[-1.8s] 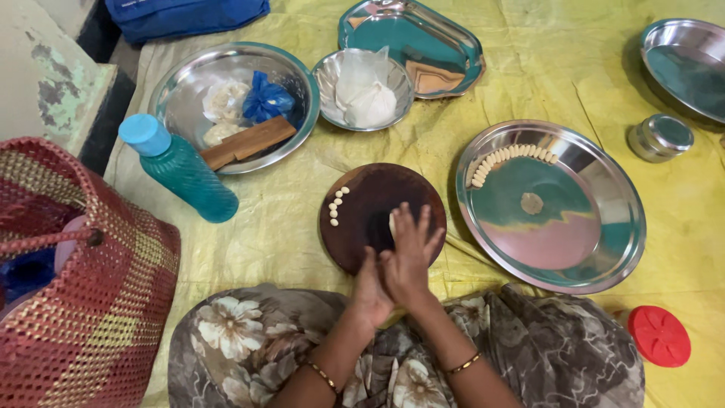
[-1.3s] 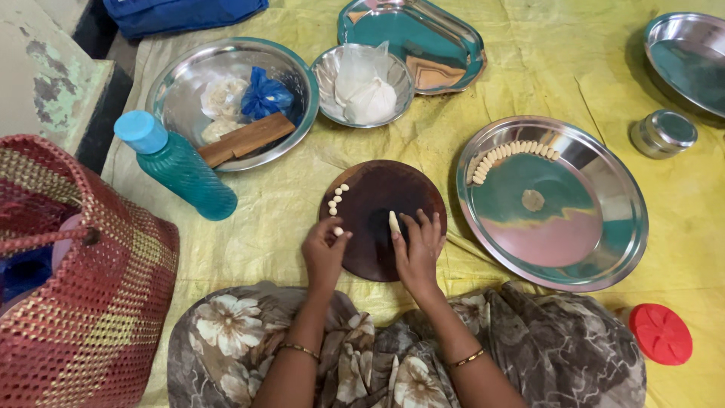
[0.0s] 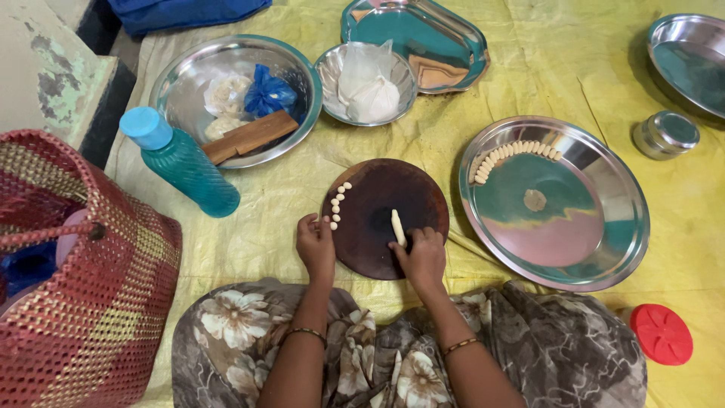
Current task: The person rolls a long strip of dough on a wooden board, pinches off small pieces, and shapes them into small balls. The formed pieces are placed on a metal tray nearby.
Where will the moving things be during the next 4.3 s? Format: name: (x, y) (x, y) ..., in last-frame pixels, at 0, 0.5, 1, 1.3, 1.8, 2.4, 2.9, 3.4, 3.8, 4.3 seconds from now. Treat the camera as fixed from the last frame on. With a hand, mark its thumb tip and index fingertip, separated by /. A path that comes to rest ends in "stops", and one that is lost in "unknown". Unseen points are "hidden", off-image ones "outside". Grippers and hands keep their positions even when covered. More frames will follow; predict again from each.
rolled dough strip: (398, 228) (386, 243) (386, 250) (386, 248) (380, 238) (375, 229) (373, 231) stops
small dough ball: hidden hidden hidden hidden (400, 249) (404, 231) (358, 250) hidden hidden hidden
left hand: (326, 219)/(319, 216) (378, 233)/(378, 220) (384, 248)/(386, 255) (384, 246)/(386, 252) (384, 243)/(385, 246) (376, 236)/(375, 226) (333, 214)/(373, 199) (346, 231)/(397, 222) (365, 245)/(416, 229) (372, 249)/(421, 238)
right hand: (394, 246)/(409, 235) (396, 246)/(395, 238) (386, 256)/(383, 242) (387, 251)/(385, 241) (397, 255)/(396, 250) (406, 237)/(406, 233) (379, 251)/(379, 244) (367, 253)/(370, 213) (331, 325)/(328, 267) (332, 325)/(331, 267)

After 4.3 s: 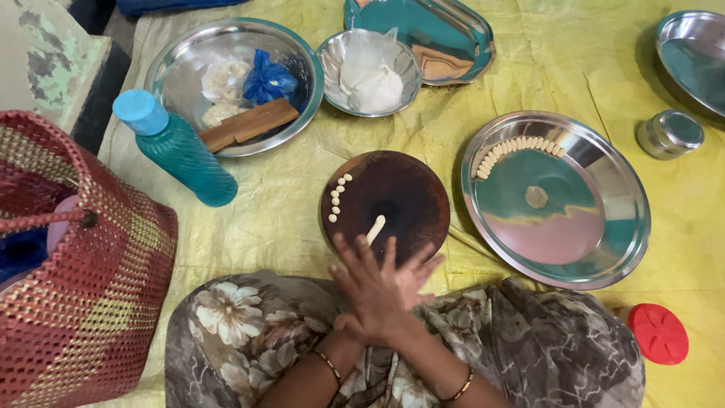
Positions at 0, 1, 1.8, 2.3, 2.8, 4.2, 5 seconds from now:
rolled dough strip: (375, 230) (375, 230) (375, 230) (375, 230) (375, 230) (375, 230) (373, 215)
left hand: (373, 244)/(424, 234) (371, 239)/(416, 225) (352, 237)/(399, 224) (378, 229)/(384, 233) (322, 210)/(321, 199) (319, 213)/(317, 201) (376, 221)/(380, 218)
right hand: (332, 321)/(331, 261) (371, 275)/(375, 224) (345, 282)/(350, 236) (418, 223)/(436, 199) (403, 225)/(414, 204) (395, 231)/(403, 213) (394, 232)/(397, 215)

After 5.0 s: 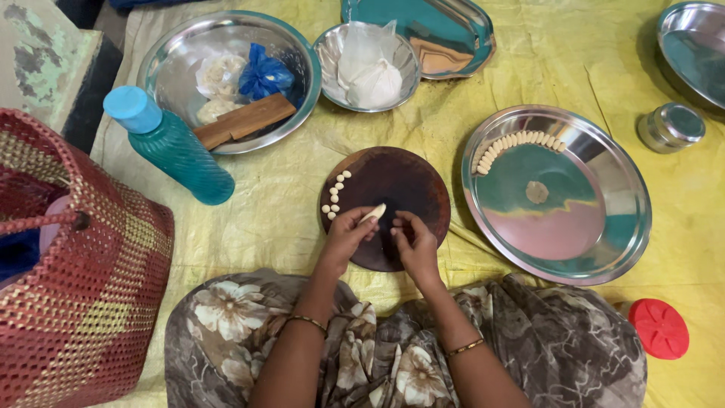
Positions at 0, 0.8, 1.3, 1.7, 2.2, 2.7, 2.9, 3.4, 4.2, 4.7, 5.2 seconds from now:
rolled dough strip: (373, 215) (377, 240) (379, 238) (386, 235) (380, 230) hidden hidden hidden (378, 237) stops
small dough ball: hidden hidden hidden (400, 232) (409, 221) hidden hidden hidden hidden hidden (383, 234)
left hand: (376, 219)/(379, 216) (379, 238)/(377, 246) (379, 237)/(379, 241) (387, 236)/(388, 240) (382, 233)/(380, 222) (377, 217)/(387, 209) (362, 214)/(375, 201) (332, 217)/(378, 194) (367, 231)/(418, 222) (359, 227)/(396, 231) (379, 232)/(385, 234)
right hand: (394, 230)/(397, 213) (378, 242)/(378, 231) (383, 241)/(385, 236) (400, 232)/(404, 226) (411, 222)/(411, 217) (382, 239)/(384, 235) (374, 248)/(371, 238) (346, 276)/(340, 230) (383, 243)/(389, 203) (389, 230)/(401, 196) (397, 235)/(392, 224)

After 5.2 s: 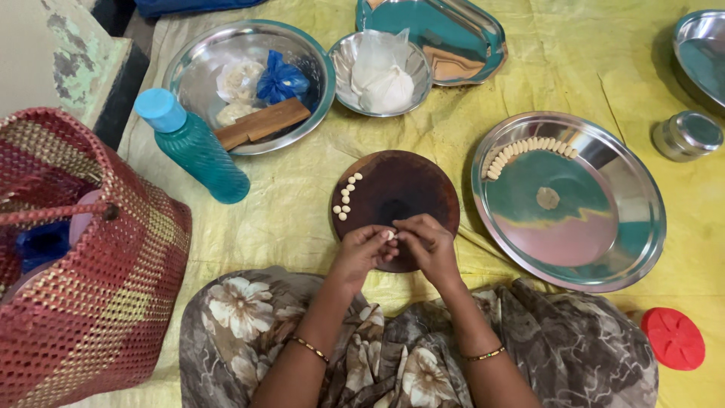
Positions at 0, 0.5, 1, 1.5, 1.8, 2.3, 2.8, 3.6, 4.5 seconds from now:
small dough ball: (390, 235) (383, 239) (380, 233) (370, 225) (373, 227) (387, 236) (396, 231) (387, 235) (330, 199)
left hand: (386, 233)/(392, 235) (387, 242)/(387, 241) (382, 236)/(383, 233) (367, 218)/(370, 233) (372, 224)/(375, 227) (382, 228)/(387, 241) (374, 224)/(382, 231) (382, 227)/(389, 236) (334, 200)/(329, 198)
right hand: (403, 235)/(398, 224) (393, 244)/(396, 239) (411, 227)/(412, 224) (401, 238)/(394, 234) (402, 231)/(403, 228) (387, 242)/(386, 229) (398, 235)/(393, 226) (388, 238)/(391, 229) (390, 238)/(390, 228)

